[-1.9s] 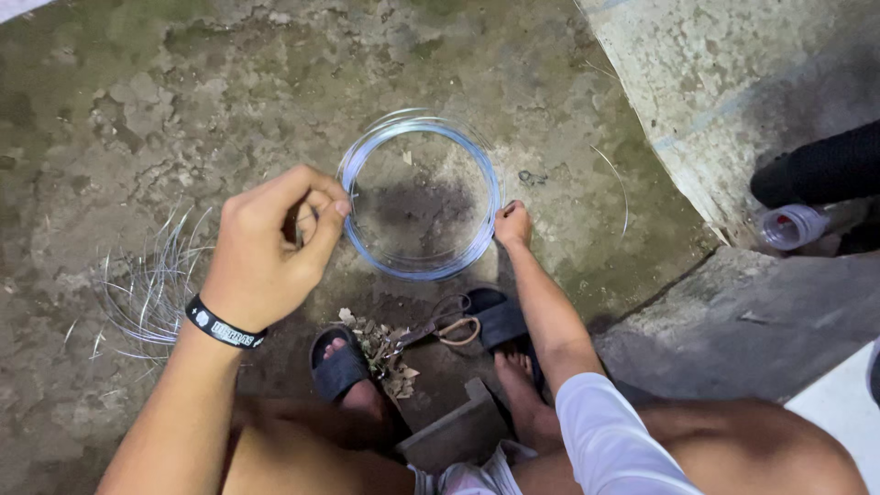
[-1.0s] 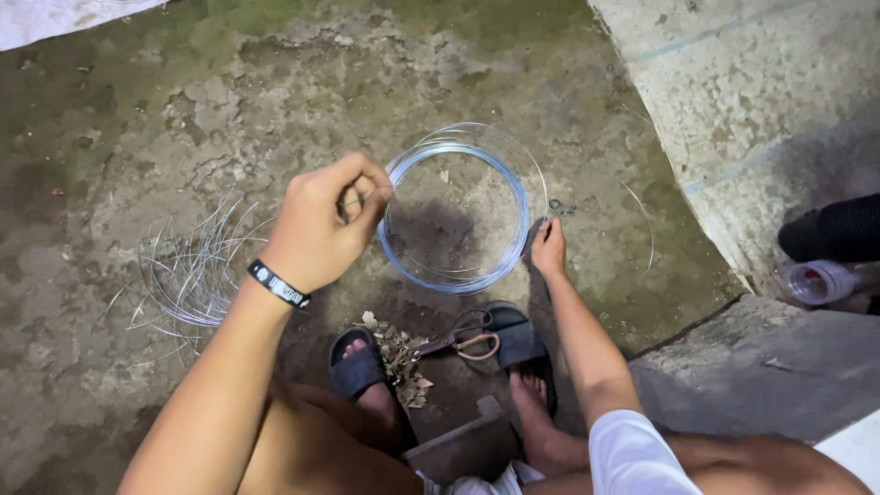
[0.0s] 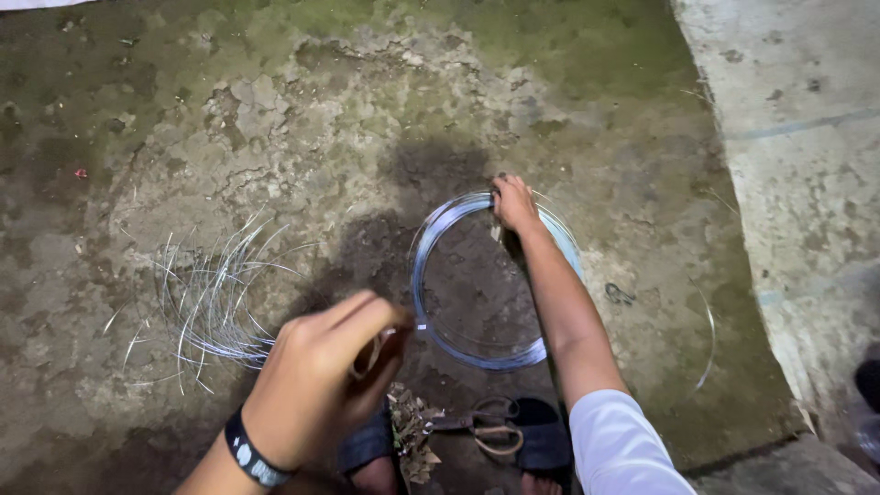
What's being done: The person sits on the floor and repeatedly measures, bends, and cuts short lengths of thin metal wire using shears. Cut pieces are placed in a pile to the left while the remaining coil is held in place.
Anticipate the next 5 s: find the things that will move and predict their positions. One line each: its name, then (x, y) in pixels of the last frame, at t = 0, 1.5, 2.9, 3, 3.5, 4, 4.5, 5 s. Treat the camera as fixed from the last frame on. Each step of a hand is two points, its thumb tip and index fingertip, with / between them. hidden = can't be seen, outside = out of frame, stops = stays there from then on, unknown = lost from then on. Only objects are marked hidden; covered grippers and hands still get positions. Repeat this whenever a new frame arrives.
coil of thin metal wire: (495, 279) (494, 275) (497, 265) (514, 284) (534, 348) (534, 340) (531, 335) (535, 319)
short length of thin wire: (415, 327) (408, 327) (423, 255) (454, 233) (566, 236) (594, 252) (608, 254) (601, 237)
left hand: (398, 353)/(402, 328) (396, 353)/(399, 326) (427, 264)/(422, 263) (451, 242)/(451, 240) (564, 241)/(564, 226) (594, 254)/(589, 221) (603, 243)/(600, 213) (578, 198)/(571, 167)
right hand: (496, 195)/(493, 183) (483, 187)/(482, 170) (561, 140)/(567, 151) (576, 176)/(571, 188) (627, 270)/(617, 266) (606, 270)/(610, 264) (616, 271)/(617, 260) (615, 267)/(605, 243)

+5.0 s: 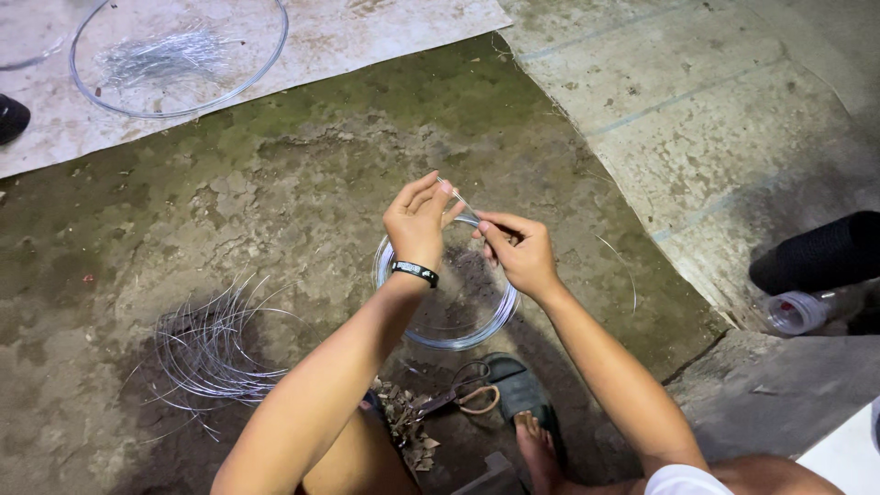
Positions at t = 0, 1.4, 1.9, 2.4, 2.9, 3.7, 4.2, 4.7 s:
short length of thin wire: (470, 210) (471, 208) (467, 216) (465, 222) (469, 225) (468, 219) (469, 218) (448, 210)
left hand: (444, 186)/(438, 173) (454, 187)/(449, 174) (443, 186)/(438, 176) (440, 186)/(438, 176) (443, 192)/(439, 178) (441, 185)/(446, 175) (467, 213)/(467, 223) (423, 184)/(431, 191)
right hand: (484, 226)/(476, 215) (485, 225)/(478, 213) (479, 236)/(471, 231) (476, 240)/(468, 249) (483, 243)/(477, 249) (480, 238)/(473, 243) (475, 227)/(468, 232) (470, 232)/(466, 239)

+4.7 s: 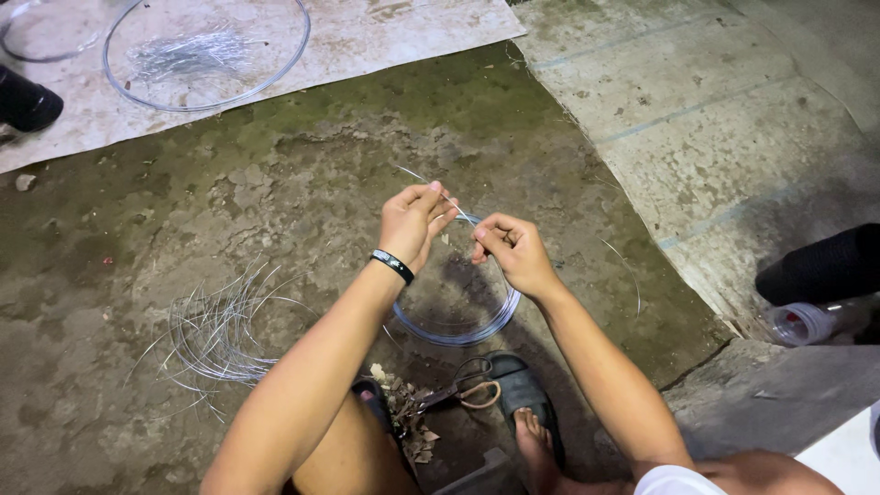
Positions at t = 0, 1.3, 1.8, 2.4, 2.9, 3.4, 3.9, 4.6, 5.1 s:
short length of thin wire: (458, 210) (438, 202) (463, 236) (446, 244) (447, 254) (438, 245) (440, 258) (436, 260) (434, 266)
left hand: (435, 184)/(442, 191) (412, 179)/(418, 180) (464, 239)/(453, 222) (435, 242)/(436, 240) (462, 262)/(457, 260) (432, 243)/(432, 240) (454, 263)/(453, 261) (448, 263)/(447, 263) (448, 269)/(447, 266)
right hand: (479, 232)/(474, 239) (468, 238)/(464, 245) (476, 255)/(476, 262) (479, 255)/(479, 264) (473, 263)/(473, 269) (476, 253)/(476, 261) (465, 265)/(469, 273) (465, 267)/(467, 274) (459, 269)/(464, 276)

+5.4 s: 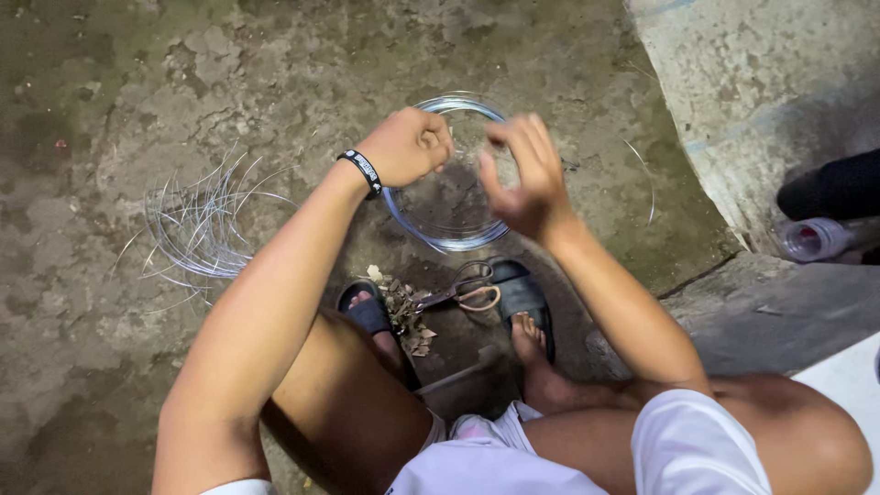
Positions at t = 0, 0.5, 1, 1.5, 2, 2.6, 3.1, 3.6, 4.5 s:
metal shears with tan handle: (457, 292) (452, 291) (461, 296) (474, 140) (468, 172) (456, 164) (469, 160) (467, 161) (476, 158)
short length of thin wire: (447, 148) (431, 154) (424, 142) (415, 128) (411, 117) (416, 121) (438, 133) (436, 133) (452, 135)
left hand: (442, 152)/(444, 156) (431, 147)/(433, 152) (426, 138)/(425, 144) (417, 123)/(421, 127) (411, 115)/(414, 121) (416, 127)/(419, 127) (440, 135)/(441, 136) (440, 134)/(439, 136) (457, 134)/(453, 136)
right hand: (491, 160)/(497, 145) (468, 290)/(459, 272) (475, 302)/(464, 282) (464, 192)/(454, 157) (497, 164)/(439, 191) (464, 181)/(438, 182) (474, 180)/(446, 165) (470, 179)/(443, 166) (462, 164)/(463, 177)

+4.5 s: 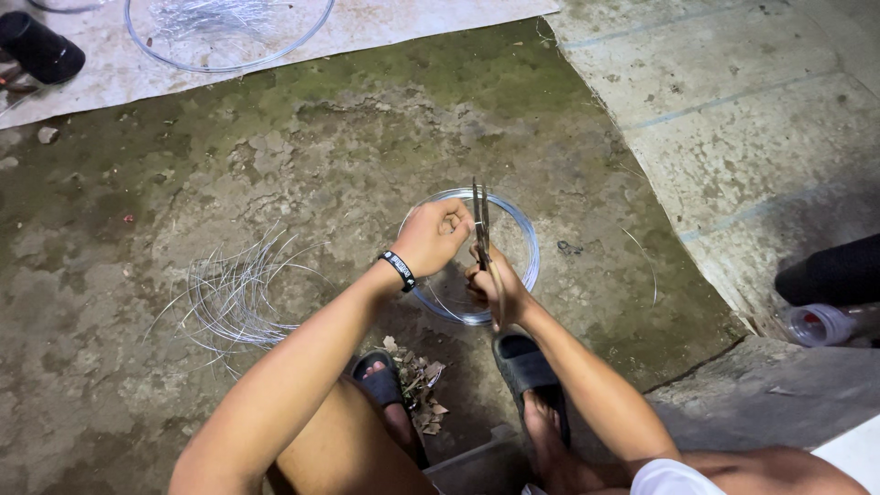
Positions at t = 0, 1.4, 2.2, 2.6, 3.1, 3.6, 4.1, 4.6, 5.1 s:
metal shears with tan handle: (484, 245) (540, 229) (548, 228) (547, 228) (545, 226) (502, 251) (459, 269) (426, 263) (484, 278)
short length of thin wire: (465, 226) (492, 229) (498, 231) (498, 230) (498, 229) (510, 231) (487, 254) (474, 250) (462, 230)
short length of thin wire: (411, 214) (412, 223) (413, 223) (413, 223) (412, 224) (321, 295) (267, 336) hidden hidden
left hand: (469, 225)/(466, 227) (485, 231)/(480, 230) (493, 229)/(490, 229) (491, 227)/(488, 232) (490, 227)/(489, 230) (368, 199)/(372, 189) (272, 356)/(280, 342) (356, 233)/(352, 226) (445, 226)/(449, 235)
right hand: (472, 250)/(474, 261) (502, 232)/(496, 230) (504, 227)/(502, 230) (502, 226)/(501, 228) (503, 226)/(503, 230) (526, 227)/(527, 229) (505, 244)/(506, 246) (481, 239)/(483, 243) (492, 275)/(493, 272)

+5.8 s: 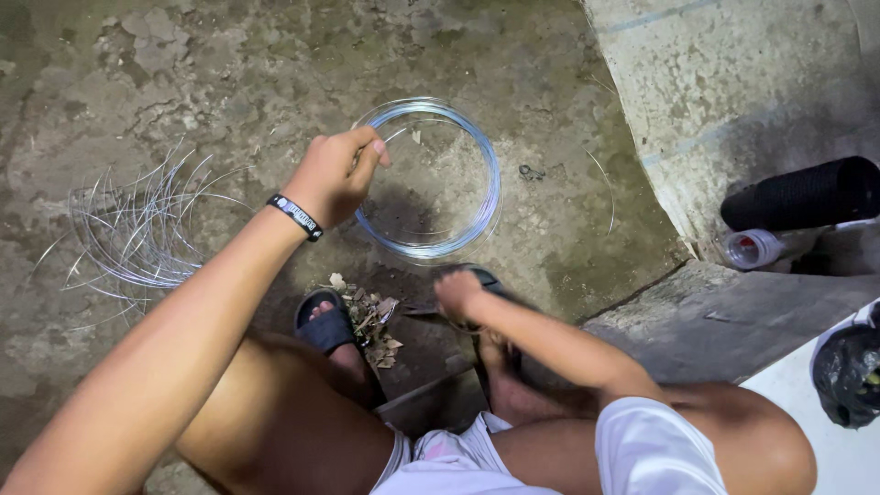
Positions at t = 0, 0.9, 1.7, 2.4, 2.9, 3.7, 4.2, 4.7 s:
coil of thin metal wire: (425, 180) (423, 184) (422, 181) (412, 190) stops
short length of thin wire: (392, 138) (385, 135) (369, 127) (345, 100) (336, 91) (385, 95) (417, 140) (440, 179)
left hand: (378, 144)/(380, 158) (373, 142)/(374, 156) (361, 125)/(369, 136) (335, 88)/(354, 89) (331, 84)/(347, 82) (388, 110)/(403, 108) (408, 141)/(423, 142) (429, 185)/(439, 192)
right hand: (443, 308)/(445, 292) (487, 229)/(496, 233) (484, 194)/(488, 198) (377, 232)/(381, 228) (366, 265)/(367, 260) (378, 225)/(377, 229) (409, 193)/(404, 192) (451, 170)/(449, 170)

